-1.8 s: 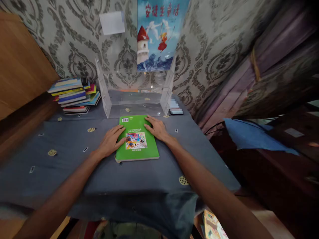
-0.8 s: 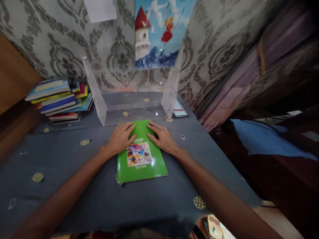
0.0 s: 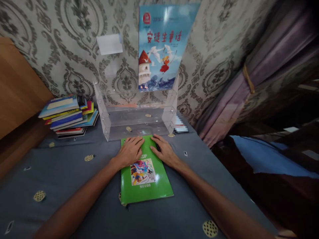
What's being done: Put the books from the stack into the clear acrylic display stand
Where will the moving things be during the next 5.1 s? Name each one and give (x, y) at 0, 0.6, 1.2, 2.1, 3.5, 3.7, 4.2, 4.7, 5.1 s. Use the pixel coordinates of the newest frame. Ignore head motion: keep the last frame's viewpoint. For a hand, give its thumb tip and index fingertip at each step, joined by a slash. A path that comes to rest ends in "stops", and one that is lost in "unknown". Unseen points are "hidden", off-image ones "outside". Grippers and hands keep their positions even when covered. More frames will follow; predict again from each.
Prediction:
green Journey to the West book: (143, 168) (135, 177) (131, 184) (131, 183) (131, 182) (131, 182) (131, 183) (133, 184) (135, 179)
left hand: (140, 148)/(145, 142) (137, 156)/(146, 152) (158, 168)/(151, 160) (158, 165)/(151, 157) (159, 166)/(153, 154) (159, 166)/(153, 154) (161, 166)/(154, 153) outside/(150, 190) (146, 224)/(154, 186)
right hand: (151, 147)/(149, 138) (152, 148)/(148, 142) (160, 144)/(153, 143) (169, 145)/(160, 140) (158, 155)/(151, 155) stops

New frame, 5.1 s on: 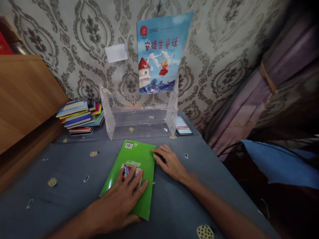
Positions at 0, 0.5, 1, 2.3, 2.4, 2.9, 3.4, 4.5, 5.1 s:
green Journey to the West book: (132, 175) (137, 162) (138, 161) (138, 163) (138, 163) (137, 163) (140, 181) (144, 187) (141, 136)
left hand: (139, 218)/(149, 183) (157, 194)/(155, 168) (154, 195)/(151, 173) (132, 195)/(135, 171) (129, 194)/(131, 169) (129, 195)/(128, 167) outside/(129, 188) (116, 229)/(127, 184) unknown
right hand: (155, 155)/(149, 153) (152, 152)/(148, 146) (153, 160)/(148, 153) (156, 189)/(150, 174) (156, 189)/(150, 174) (156, 189)/(148, 174) (166, 215)/(153, 197) (179, 217)/(163, 194) (160, 138)/(153, 139)

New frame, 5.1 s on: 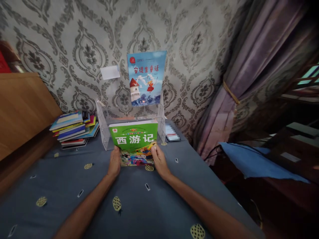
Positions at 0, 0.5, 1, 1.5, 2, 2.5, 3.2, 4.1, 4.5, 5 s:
green Journey to the West book: (135, 143) (136, 156) (136, 172) (132, 177) (133, 181) (143, 176) (141, 169) (143, 168) (141, 170) (141, 174)
right hand: (151, 144)/(146, 145) (149, 151)/(141, 149) (151, 157)/(145, 155) (153, 156)/(152, 152) (152, 159)/(154, 159) (147, 147)/(150, 144) (154, 153)/(150, 149) (143, 163)/(141, 157) (142, 158)/(144, 146) (141, 158)/(143, 147)

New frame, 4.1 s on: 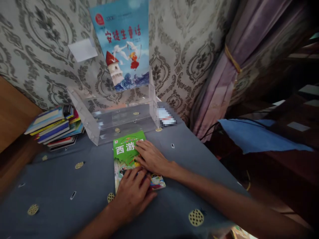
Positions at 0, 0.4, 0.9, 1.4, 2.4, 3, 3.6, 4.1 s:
left hand: (155, 190)/(152, 178) (150, 185)/(151, 175) (124, 151)/(122, 141) (124, 152)/(122, 142) (123, 152)/(121, 142) (122, 152)/(119, 143) (115, 146)/(115, 144) (114, 140)/(115, 142)
right hand: (136, 155)/(134, 148) (135, 149)/(136, 136) (134, 150)/(136, 137) (141, 178)/(141, 154) (138, 160)/(139, 145) (136, 146)/(138, 135) (137, 146)/(139, 135) (142, 137)/(143, 128)

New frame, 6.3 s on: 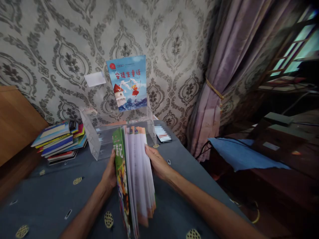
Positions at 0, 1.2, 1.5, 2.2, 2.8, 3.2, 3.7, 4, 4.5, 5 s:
green Journey to the West book: (133, 176) (122, 181) (122, 181) (123, 184) (122, 180) (122, 182) (120, 190) (121, 182) (122, 177) (124, 177)
left hand: (119, 149)/(131, 153) (142, 190)/(140, 176) (139, 187)/(138, 176) (137, 179)/(138, 177) (136, 195)/(138, 181) outside/(120, 197) (123, 225)/(132, 208) (129, 210)/(135, 196) (125, 207)/(131, 195) (124, 206)/(131, 195)
right hand: (144, 146)/(133, 149) (153, 159)/(147, 157) (156, 159)/(149, 158) (160, 156)/(152, 153) (152, 172)/(146, 172) (151, 169)/(146, 172) (139, 160)/(135, 160) (134, 155)/(130, 153) (140, 173)/(133, 170) (145, 185)/(136, 186)

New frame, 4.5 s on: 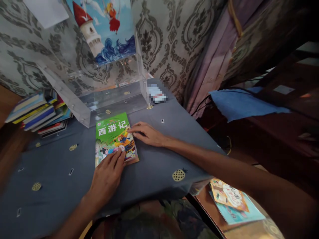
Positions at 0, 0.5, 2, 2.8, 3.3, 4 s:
green Journey to the West book: (115, 140) (115, 140) (117, 145) (117, 143) (120, 148) (120, 145)
left hand: (121, 162)/(125, 153) (119, 162)/(126, 153) (123, 119)/(128, 116) (120, 121)/(125, 118) (104, 130)/(108, 124) (101, 130)/(102, 126)
right hand: (133, 134)/(125, 132) (137, 144)/(129, 146) (117, 141)/(113, 140) (121, 154)/(110, 145) (120, 147)/(114, 134) (120, 129)/(122, 118)

